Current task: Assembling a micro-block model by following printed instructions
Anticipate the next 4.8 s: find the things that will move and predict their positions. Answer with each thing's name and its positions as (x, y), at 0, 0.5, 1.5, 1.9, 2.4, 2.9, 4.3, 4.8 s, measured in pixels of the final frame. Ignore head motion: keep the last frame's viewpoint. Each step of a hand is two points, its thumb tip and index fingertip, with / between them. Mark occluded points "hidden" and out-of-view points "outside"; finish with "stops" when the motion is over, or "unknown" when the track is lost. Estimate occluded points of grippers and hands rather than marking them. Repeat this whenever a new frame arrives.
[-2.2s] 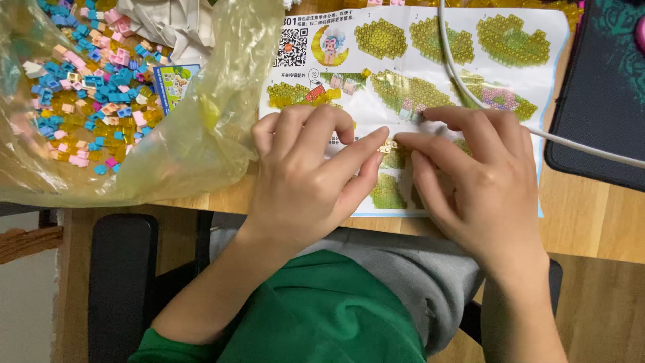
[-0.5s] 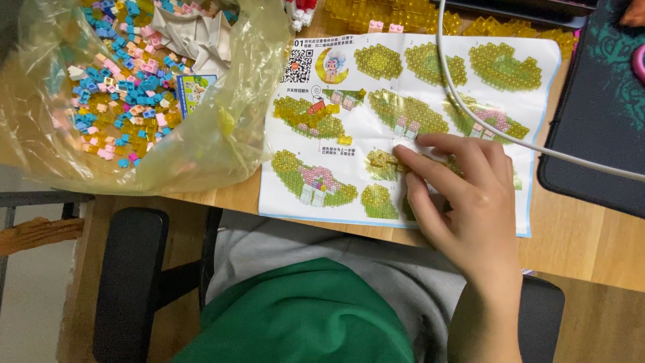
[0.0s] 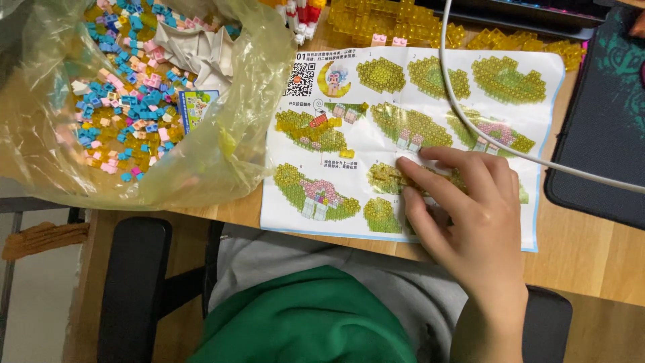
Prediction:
long translucent yellow block assembly: (413, 176) (422, 171) (429, 166) (429, 168) stops
right hand: (410, 185)/(402, 163) (412, 175)/(413, 159) (413, 171)/(413, 151) (410, 173)/(408, 154) stops

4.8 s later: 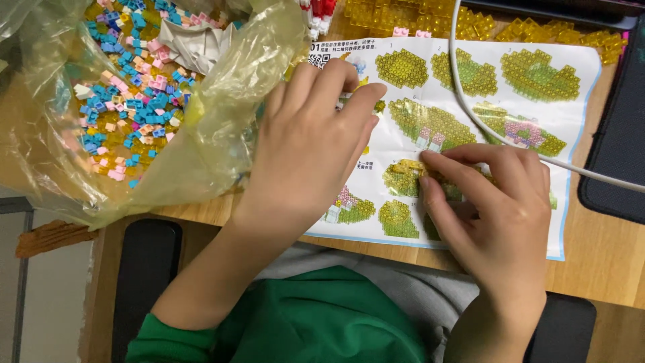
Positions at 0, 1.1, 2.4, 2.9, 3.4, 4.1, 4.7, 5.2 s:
left hand: (353, 127)/(373, 96) (324, 139)/(325, 122) (335, 149)/(348, 121) (343, 134)/(330, 117) (339, 126)/(338, 123) (360, 138)/(358, 136) (362, 137)/(364, 136) (364, 140)/(360, 141)

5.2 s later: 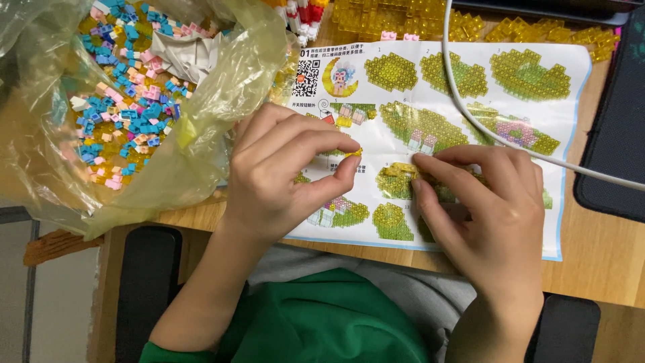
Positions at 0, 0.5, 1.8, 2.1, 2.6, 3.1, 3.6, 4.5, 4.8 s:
tiny translucent yellow brick: (355, 153) (359, 158) (374, 178) (372, 176) (380, 186) (388, 196) (386, 194) (378, 185) (380, 184)
left hand: (355, 146)/(351, 147) (358, 154)/(353, 154) (372, 170)/(365, 171) (370, 163)/(365, 169) (377, 181)/(383, 176) (385, 193)/(390, 187) (383, 190)/(377, 186) (377, 180)/(370, 181) (386, 188)/(368, 181)
right hand: (420, 176)/(418, 158) (419, 176)/(418, 158) (403, 175)/(417, 145) (403, 176)/(415, 148) (414, 180)/(418, 171) (396, 192)/(404, 189) (395, 194)/(399, 190) (404, 180)/(413, 151) (410, 174)/(415, 166)

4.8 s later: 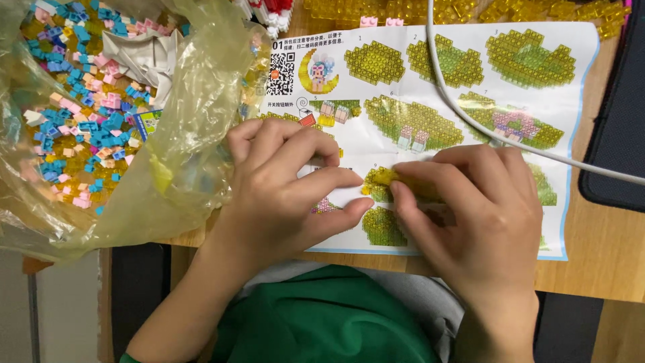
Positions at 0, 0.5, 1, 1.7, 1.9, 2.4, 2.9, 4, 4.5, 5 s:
long translucent yellow block assembly: (423, 185) (413, 197) (409, 198) (411, 200) (415, 199) (398, 195) (429, 195) (433, 188) (424, 191) (421, 193)
left hand: (372, 195)/(352, 189) (369, 186)/(354, 189) (369, 184)/(352, 188) (372, 185)/(346, 193) (373, 185)/(347, 196) (376, 196)/(358, 189) (374, 210)/(349, 181) (370, 192)/(359, 179) (363, 191)/(353, 181) (361, 192)/(348, 182)
right hand: (398, 177)/(403, 169) (388, 187)/(381, 173) (389, 187)/(380, 171) (392, 185)/(373, 167) (391, 178)/(373, 169) (404, 194)/(384, 157) (410, 186)/(418, 132) (465, 193)/(461, 171) unknown

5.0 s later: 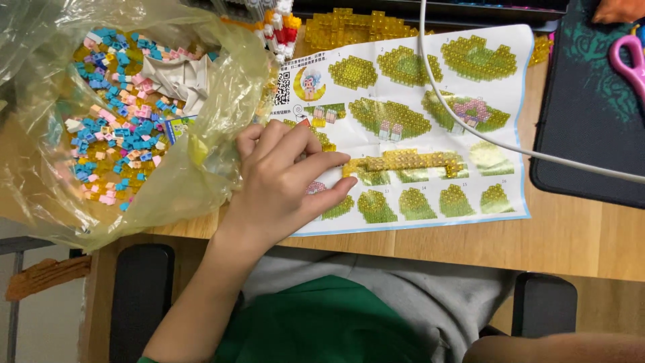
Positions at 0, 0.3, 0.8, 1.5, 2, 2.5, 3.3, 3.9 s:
long translucent yellow block assembly: (405, 161) (402, 162) (395, 159) stops
left hand: (355, 174)/(344, 163) (353, 171)/(344, 162) (353, 171)/(344, 160) (354, 163)/(346, 154) (355, 163)/(346, 152) (346, 161)/(346, 153) (340, 162)/(345, 154) (340, 163)/(345, 154)
right hand: (519, 339)/(508, 312) (432, 179)/(433, 165) (370, 175)/(384, 118) (362, 163)/(367, 118) (361, 164)/(366, 119) (364, 164)/(367, 122) (364, 164)/(368, 124) (362, 165)/(370, 118)

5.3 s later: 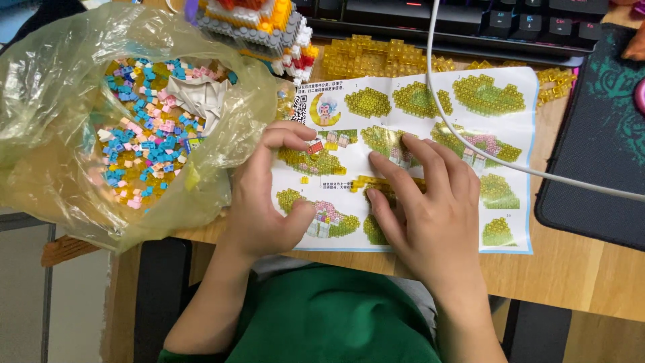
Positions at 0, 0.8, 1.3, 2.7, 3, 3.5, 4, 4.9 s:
long translucent yellow block assembly: (395, 185) (398, 184) (398, 185) (396, 188) (402, 191) stops
tiny translucent yellow brick: (332, 146) (332, 146) (332, 146) hidden (368, 176) (371, 183) hidden hidden
left hand: (294, 200)/(302, 152) (312, 198)/(322, 159) (301, 187)/(311, 148) (347, 156)/(361, 133) (365, 179)/(356, 144) (363, 179)/(368, 160) (308, 169)/(321, 139) (340, 216)/(341, 198)
right hand: (373, 188)/(376, 157) (372, 190)/(374, 156) (373, 188)/(374, 157) (372, 192)/(375, 158) (379, 189)/(386, 162) (389, 187)/(394, 173) (390, 186)/(392, 175) (383, 202)/(382, 190)

